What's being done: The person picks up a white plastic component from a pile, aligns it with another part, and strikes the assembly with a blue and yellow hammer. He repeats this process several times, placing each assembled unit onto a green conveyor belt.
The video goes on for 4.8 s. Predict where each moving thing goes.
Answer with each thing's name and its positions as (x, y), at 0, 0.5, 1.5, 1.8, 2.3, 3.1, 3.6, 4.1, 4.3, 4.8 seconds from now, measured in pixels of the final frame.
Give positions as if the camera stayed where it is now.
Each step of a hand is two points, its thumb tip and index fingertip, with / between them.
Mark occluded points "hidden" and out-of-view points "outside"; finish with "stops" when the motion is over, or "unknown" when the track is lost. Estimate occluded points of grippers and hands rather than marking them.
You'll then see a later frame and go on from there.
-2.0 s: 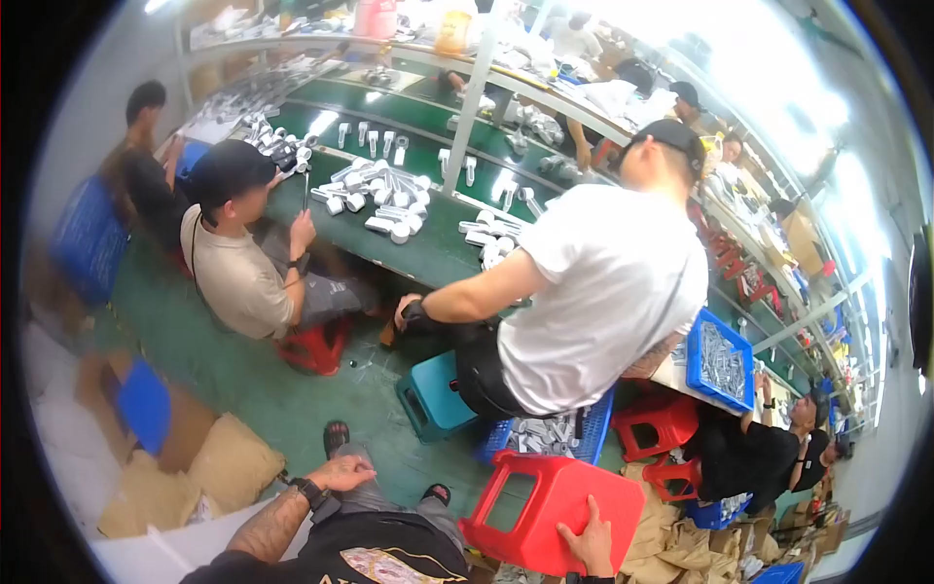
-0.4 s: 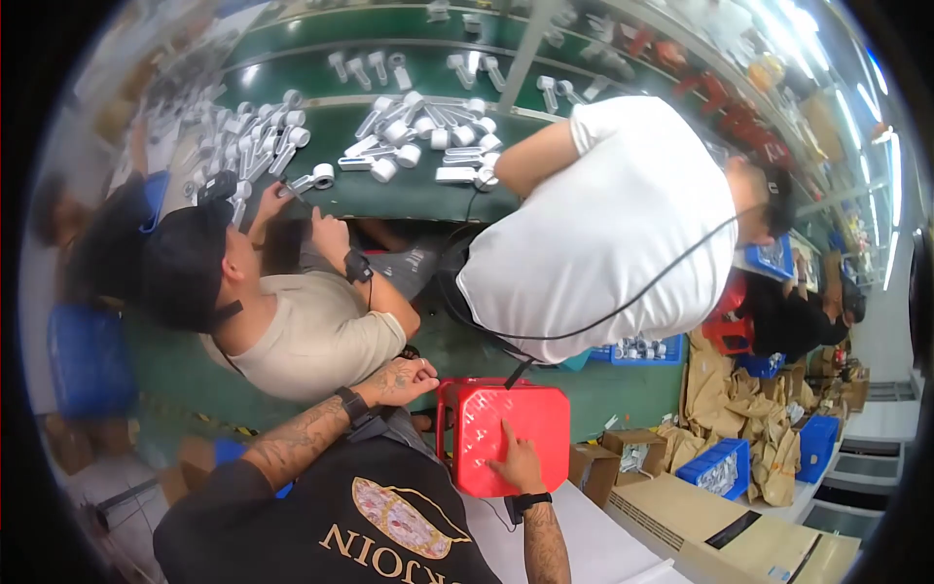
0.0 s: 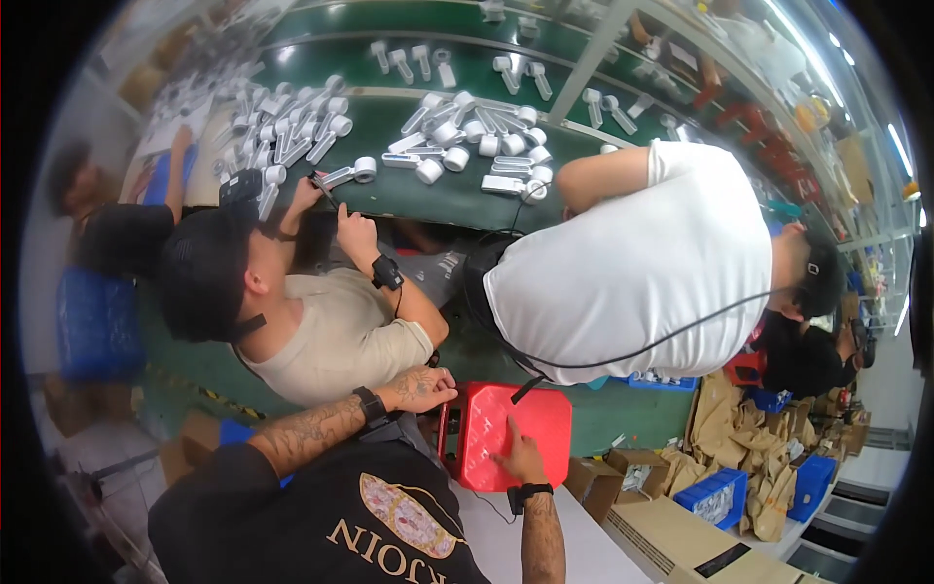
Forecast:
red plastic stool: (508, 435) (505, 432) (513, 371) (538, 346) (566, 336) (575, 324) (575, 324) (575, 324) (575, 324) (584, 325)
blue and yellow hammer: hidden hidden hidden hidden hidden hidden (774, 64) (676, 260) (659, 298) (662, 295)
left hand: (455, 394)/(448, 387) (447, 394)/(441, 386) (447, 403)/(445, 394) (442, 406)/(437, 399) (542, 403)/(534, 399) (541, 227)/(537, 226) (564, 285)/(561, 289) (594, 329)/(584, 329) (584, 340)/(575, 338) (592, 329)/(582, 321)
right hand: (492, 457)/(512, 415) (480, 446)/(500, 407) (506, 390)/(510, 357) (534, 355)/(540, 329) (558, 345)/(563, 329) (708, 10)/(717, 19) (751, 87)/(752, 76) (675, 279)/(665, 289) (656, 321)/(645, 327) (653, 326)/(647, 335)

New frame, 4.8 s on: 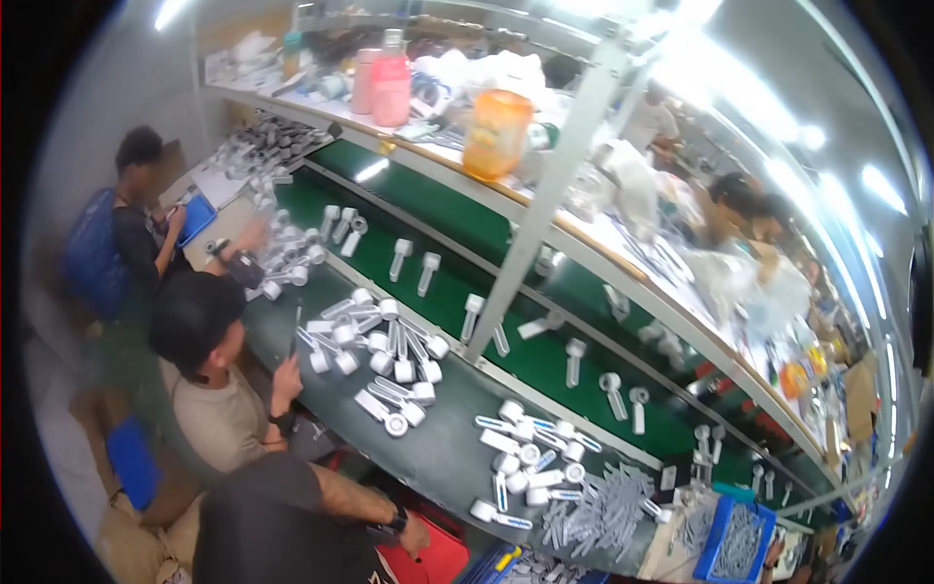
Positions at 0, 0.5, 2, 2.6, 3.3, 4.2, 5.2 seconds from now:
red plastic stool: (428, 553) (429, 542) (361, 502) hidden hidden hidden hidden
blue and yellow hammer: (501, 565) (531, 535) (755, 304) (664, 364) (542, 524) (545, 510) (525, 490)
left hand: (415, 561)/(415, 549) (424, 562)/(427, 551) (291, 266)/(300, 266) (425, 463)/(430, 462) (468, 530)/(478, 504) (450, 531)/(448, 527) (454, 494)/(467, 462)
right hand: outside (498, 571)/(503, 576) (706, 313)/(720, 306) (632, 402)/(644, 405) (506, 540)/(515, 532) (507, 524)/(520, 521) (502, 514)/(513, 509)

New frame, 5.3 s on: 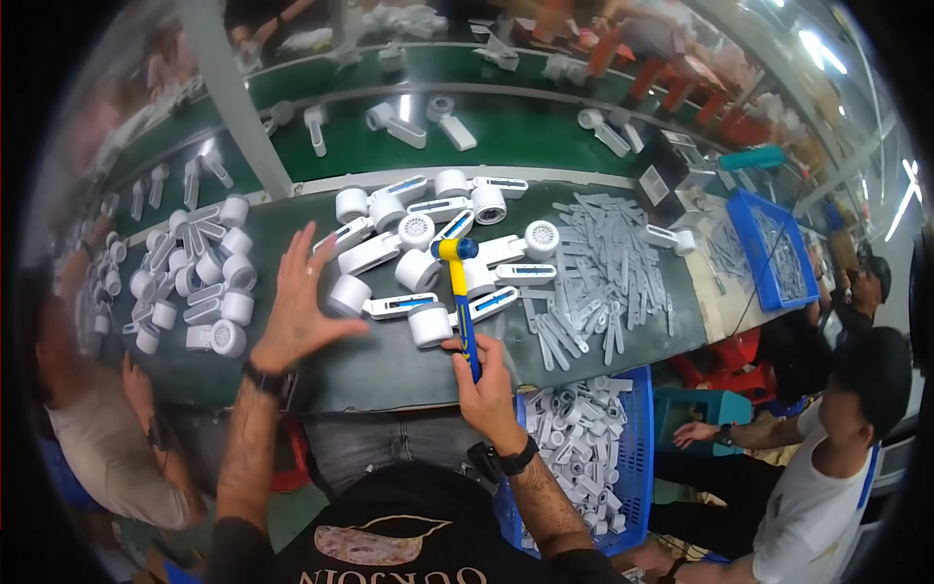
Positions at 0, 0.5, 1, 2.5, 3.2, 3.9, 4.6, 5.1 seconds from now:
blue and yellow hammer: (461, 299) (466, 279) (520, 264) (387, 277) (389, 270) (358, 306) (414, 253) (386, 273)
white handheld fan: (395, 124) (395, 124) (395, 124) (334, 258) (337, 271) (344, 268) (328, 268) (340, 272)
bunch of white handheld fans: (435, 248) (470, 246) (492, 243) (483, 237) stops
left hand: (359, 329)/(331, 241) (418, 297)/(400, 238) (480, 298)/(444, 249) (342, 282)/(334, 267) (353, 293)/(342, 283) (346, 298)/(332, 290) (338, 294)/(322, 267) (343, 296)/(335, 284)
right hand: (457, 358)/(466, 340) (465, 333)/(483, 314) (505, 314)/(522, 298) (427, 330)/(421, 290) (424, 338)/(405, 298) (410, 347)/(389, 312) (441, 323)/(435, 284) (424, 335)/(409, 296)

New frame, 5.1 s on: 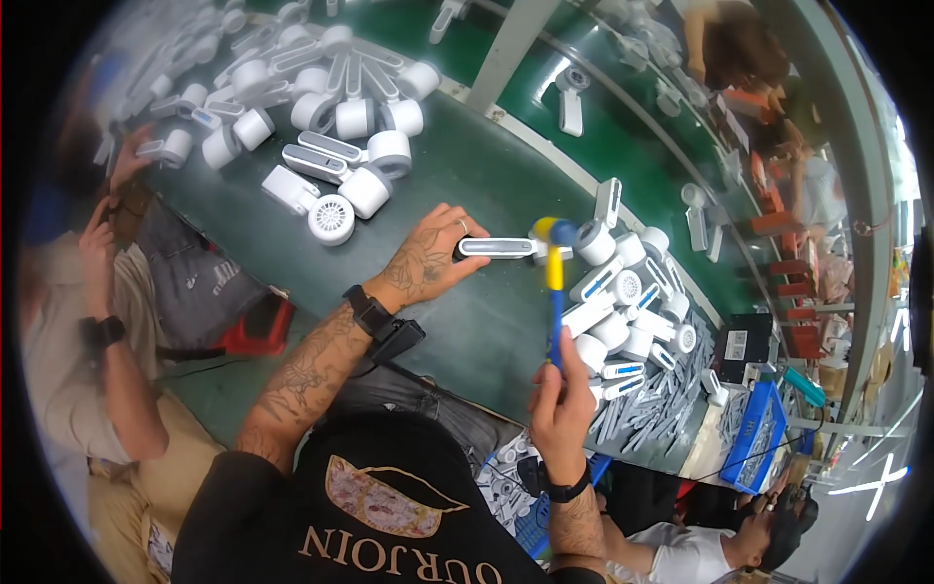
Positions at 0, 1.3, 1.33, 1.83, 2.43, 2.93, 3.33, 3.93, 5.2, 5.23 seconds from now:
blue and yellow hammer: (555, 286) (507, 287) (507, 286) (587, 325) (590, 349) (568, 294) (592, 333) (576, 212) (625, 291) (624, 299)
white handheld fan: (511, 248) (516, 241) (516, 241) (586, 145) (565, 116) (527, 247) (528, 255) stops
white handheld fan: (571, 99) (571, 99) (571, 99) (571, 99) (571, 99) (571, 99) (584, 95) (554, 166) (537, 84) (537, 84)
left hand: (481, 260)/(479, 241) (485, 259)/(476, 236) (484, 259)/(476, 236) (569, 152)/(553, 160) (533, 111)/(526, 112) (514, 248)/(506, 225) (571, 123)/(547, 105) (530, 185)/(527, 164) (573, 148)/(551, 122) (571, 179)/(547, 153)
right hand: (549, 364)/(562, 324) (528, 354)/(535, 317) (528, 356)/(536, 318) (567, 408)/(585, 372) (569, 416)/(585, 384) (560, 368)/(571, 334) (569, 404)/(588, 372) (580, 269)/(591, 235) (606, 357)/(627, 322) (602, 367)/(624, 334)

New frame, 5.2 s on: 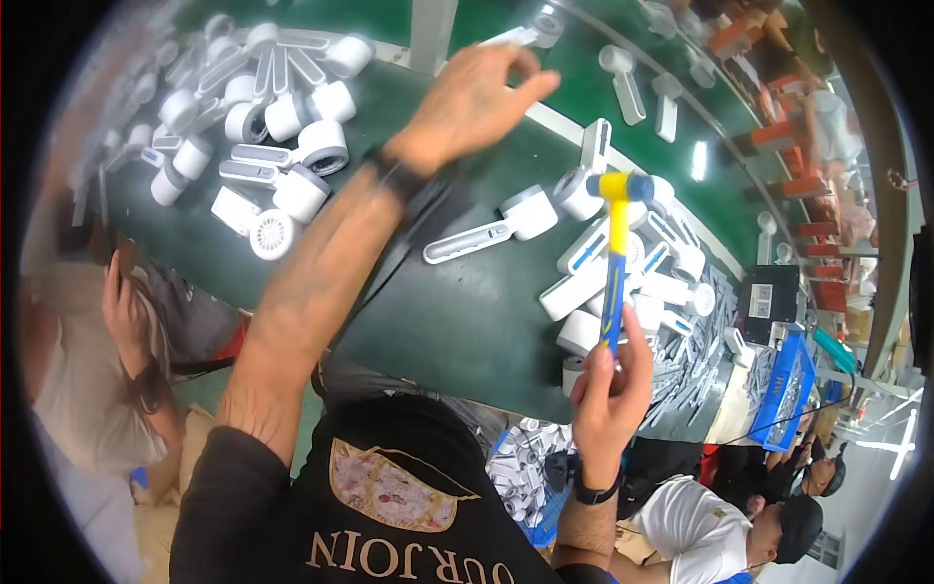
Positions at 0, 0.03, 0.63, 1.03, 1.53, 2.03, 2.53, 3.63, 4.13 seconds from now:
blue and yellow hammer: (616, 255) (617, 265) (502, 276) (484, 281) (479, 284) (524, 276) (495, 281) (622, 357) (554, 281)
white handheld fan: (493, 231) (493, 231) (499, 222) (489, 226) (491, 227) (474, 230) (474, 241) (604, 79) (604, 79)
white handheld fan: hidden hidden hidden hidden hidden hidden hidden (541, 15) (491, 190)
left hand: (531, 87)/(502, 62) (531, 125)/(502, 99) (462, 254)/(452, 232) (438, 261)/(428, 238) (438, 258)/(428, 234) (432, 258)/(433, 228) (440, 258)/(432, 235) (591, 57)/(555, 34) (453, 202)/(443, 178)
right hand: (598, 339)/(622, 293) (596, 350)/(621, 307) (530, 361)/(529, 318) (517, 366)/(511, 327) (517, 365)/(512, 327) (534, 361)/(544, 320) (519, 370)/(515, 333) (584, 425)/(611, 401) (555, 367)/(570, 330)

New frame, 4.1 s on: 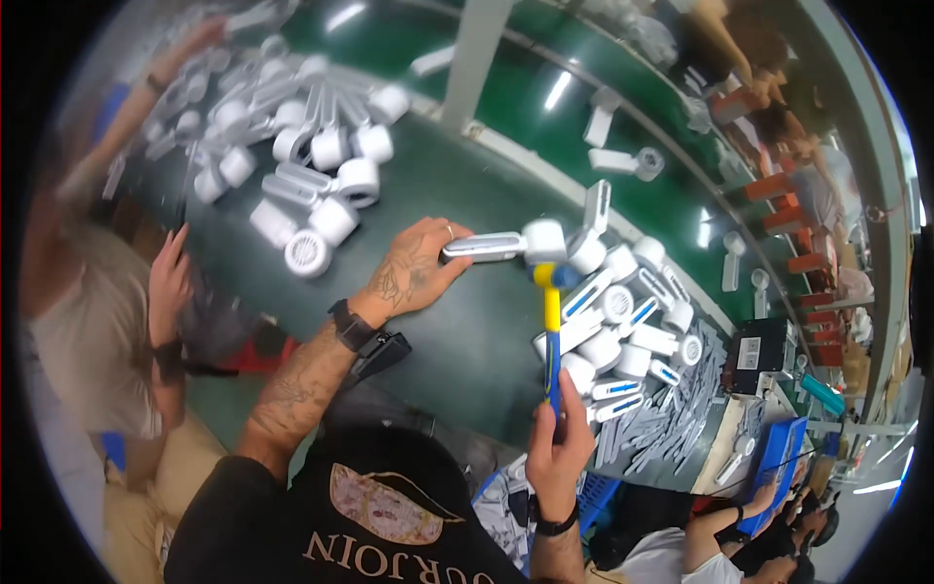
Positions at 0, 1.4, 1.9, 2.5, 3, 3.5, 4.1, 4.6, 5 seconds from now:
blue and yellow hammer: (553, 328) (525, 313) (527, 327) (471, 323) (592, 402) (599, 371) (519, 334) (502, 329) (474, 324)
white handheld fan: (600, 117) (600, 117) (600, 117) (600, 117) (600, 117) (546, 104) (498, 287) stops
white handheld fan: (505, 245) (496, 284) (493, 286) (499, 284) (582, 112) (542, 103) stops
left hand: (472, 252)/(466, 230) (459, 289)/(460, 263) (458, 298)/(464, 277) (460, 295)/(463, 275) (605, 118)/(576, 115) (533, 106)/(533, 111) (467, 300)/(464, 278) (449, 303)/(447, 281) (451, 302)/(447, 280)
right hand: (548, 406)/(564, 373) (526, 393)/(536, 356) (523, 408)/(534, 372) (498, 403)/(500, 368) (565, 465)/(590, 442) (569, 440)/(593, 413) (521, 412)/(533, 378) (506, 409)/(513, 373) (497, 401)/(499, 365)

